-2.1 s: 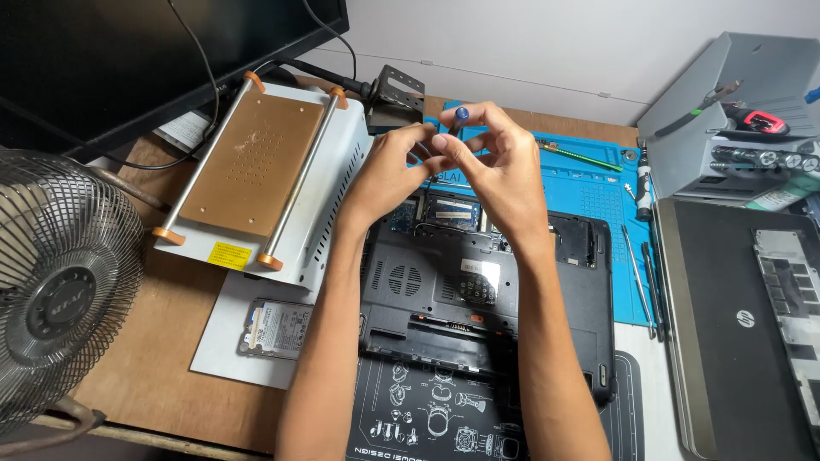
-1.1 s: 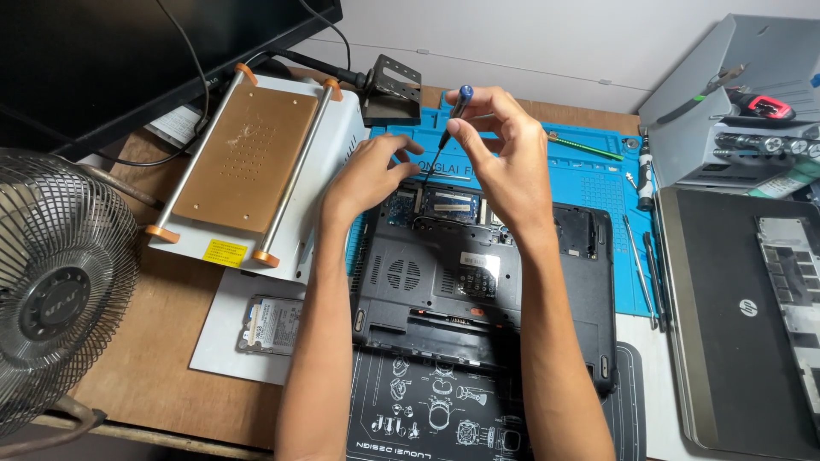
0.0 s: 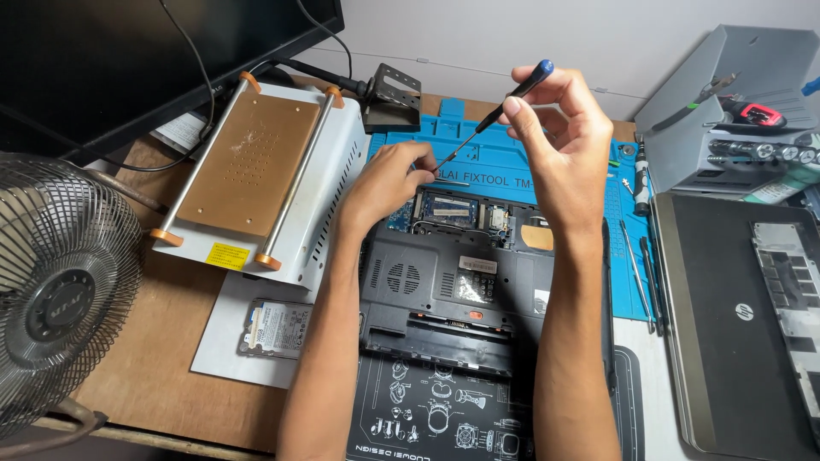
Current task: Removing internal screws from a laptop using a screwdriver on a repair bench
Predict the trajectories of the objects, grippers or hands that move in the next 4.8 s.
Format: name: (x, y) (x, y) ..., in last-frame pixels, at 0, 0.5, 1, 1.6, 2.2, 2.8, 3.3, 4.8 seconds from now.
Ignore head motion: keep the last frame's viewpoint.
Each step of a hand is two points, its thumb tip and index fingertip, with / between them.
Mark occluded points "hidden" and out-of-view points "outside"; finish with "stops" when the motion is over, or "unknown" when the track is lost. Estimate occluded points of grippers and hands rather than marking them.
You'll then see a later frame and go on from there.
black precision screwdriver with blue cap: (492, 117) (563, 110) (589, 106) (587, 108) (583, 107) (583, 113) (561, 116) (530, 126)
left hand: (432, 175)/(431, 181) (445, 164)/(443, 175) (438, 146)/(440, 150) (472, 141)/(458, 156) (463, 151)/(468, 161) (474, 164)/(467, 169) (502, 166)/(507, 146) (530, 144)/(530, 140)
right hand: (508, 99)/(516, 79) (594, 87)/(603, 76) (620, 86)/(630, 69) (612, 88)/(621, 72) (606, 88)/(616, 74) (609, 89)/(619, 73) (577, 98)/(586, 90) (538, 107)/(545, 100)

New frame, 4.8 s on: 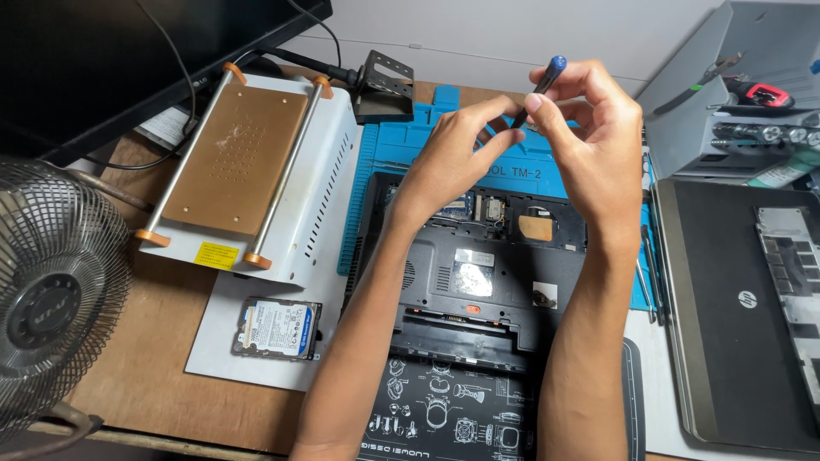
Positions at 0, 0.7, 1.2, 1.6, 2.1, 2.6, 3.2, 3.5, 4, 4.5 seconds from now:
black precision screwdriver with blue cap: (524, 114) (537, 133) (535, 131) (536, 132) (537, 136) (542, 140) stops
left hand: (524, 133)/(525, 129) (541, 144)/(547, 132) (539, 143)/(547, 132) (527, 144)/(545, 138) (522, 144)/(539, 147) (529, 149)/(547, 147) (537, 151)/(555, 148) (543, 152)/(556, 152) (544, 152)/(553, 152) (553, 155)/(536, 155)
right hand: (532, 94)/(540, 86) (542, 107)/(546, 102) (543, 107)/(543, 98) (540, 107)/(545, 101) (538, 109)/(551, 111) (539, 112)/(565, 118) (540, 120)/(568, 119) (549, 122)/(575, 121) (546, 121)/(569, 122) (535, 121)/(552, 110)

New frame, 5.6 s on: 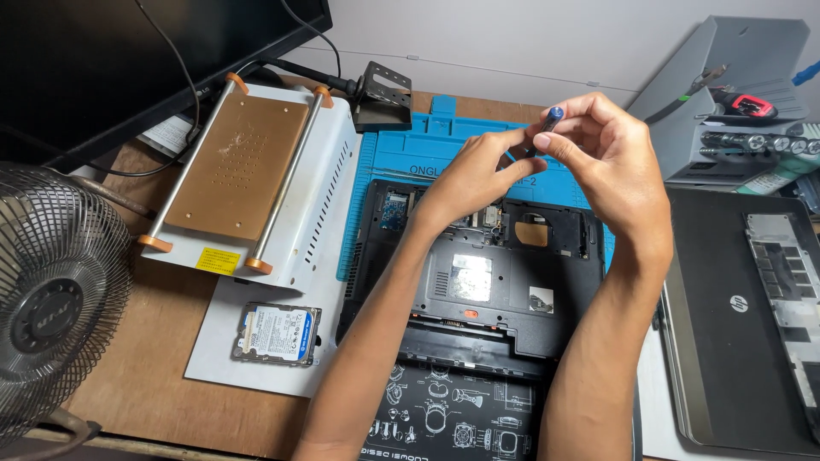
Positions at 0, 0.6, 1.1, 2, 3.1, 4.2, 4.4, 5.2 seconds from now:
left hand: (543, 164)/(560, 134) (541, 169)/(546, 164) (543, 168)/(539, 163) (551, 166)/(519, 163) (545, 168)/(523, 169) (533, 170)/(531, 156) (540, 171)/(532, 158) (537, 163)/(536, 163)
right hand: (537, 137)/(548, 122) (536, 136)/(546, 111) (534, 135)/(535, 126) (525, 139)/(538, 140) (525, 137)/(539, 134) (521, 138)/(536, 136) (525, 137)/(536, 130) (530, 135)/(539, 124)

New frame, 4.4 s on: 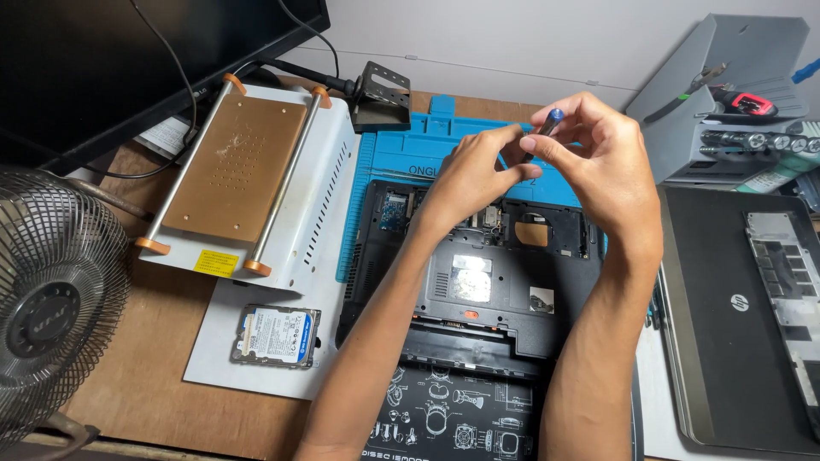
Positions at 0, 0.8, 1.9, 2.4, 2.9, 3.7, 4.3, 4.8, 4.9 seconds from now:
black precision screwdriver with blue cap: (530, 152) (534, 145) (532, 151) (540, 142) (559, 125) (547, 143) (551, 151) stops
left hand: (539, 171)/(531, 157) (536, 163)/(535, 163) (544, 167)/(523, 164) (509, 200)/(499, 182) (489, 184)/(492, 183) (472, 166)/(479, 164) (454, 152)/(459, 159) (473, 128)/(472, 114) (490, 132)/(489, 122)
right hand: (524, 136)/(535, 130) (529, 135)/(538, 124) (528, 138)/(538, 133) (549, 121)/(548, 103) (579, 96)/(589, 75) (559, 127)/(562, 116) (561, 134)/(565, 128) stops

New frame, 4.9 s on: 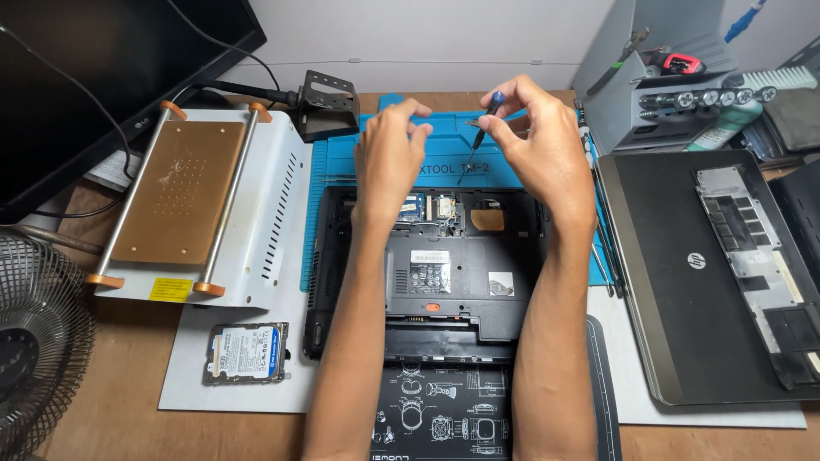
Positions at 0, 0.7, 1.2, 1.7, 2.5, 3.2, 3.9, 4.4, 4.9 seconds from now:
black precision screwdriver with blue cap: (479, 136) (469, 134) (467, 133) (474, 132) (577, 150) (601, 145) (593, 144) (600, 139) (606, 142)
left hand: (427, 126)/(426, 117) (477, 135)/(471, 139) (476, 133)/(470, 136) (481, 142)/(468, 142) (573, 164)/(577, 155) (539, 158)/(547, 145) (534, 155)/(538, 143) (520, 145)/(525, 134) (475, 117)/(481, 103)
right hand: (486, 118)/(485, 113) (479, 106)/(490, 79) (618, 50)/(586, 64) (599, 70)/(590, 56) (577, 139)/(569, 136) (606, 130)/(597, 133) (588, 130)/(608, 124) (601, 123)/(615, 114) (597, 124)/(658, 132)

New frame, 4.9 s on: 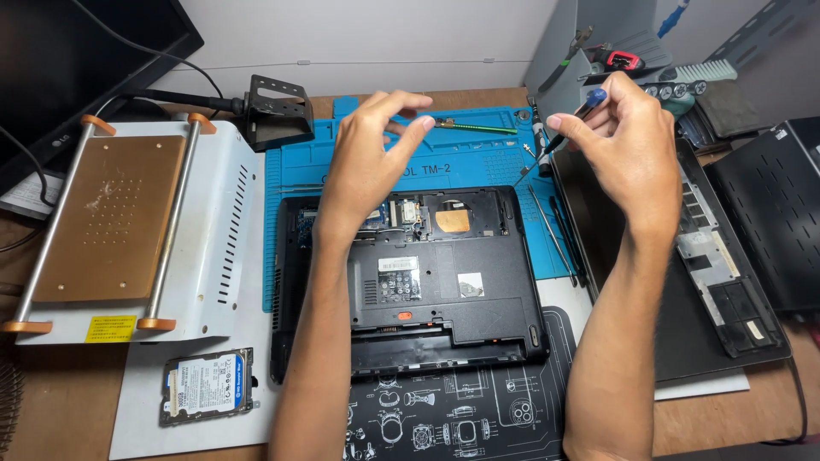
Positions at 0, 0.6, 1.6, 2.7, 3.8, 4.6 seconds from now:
left hand: (428, 121)/(434, 106) (314, 23)/outside (380, 68)/(328, 3) (550, 152)/(556, 141) (550, 154)/(558, 133) (553, 152)/(567, 130)
right hand: (548, 122)/(605, 128) (556, 121)/(594, 125) (547, 125)/(604, 133) (540, 125)/(574, 133) (553, 124)/(554, 120) (553, 120)/(580, 122)

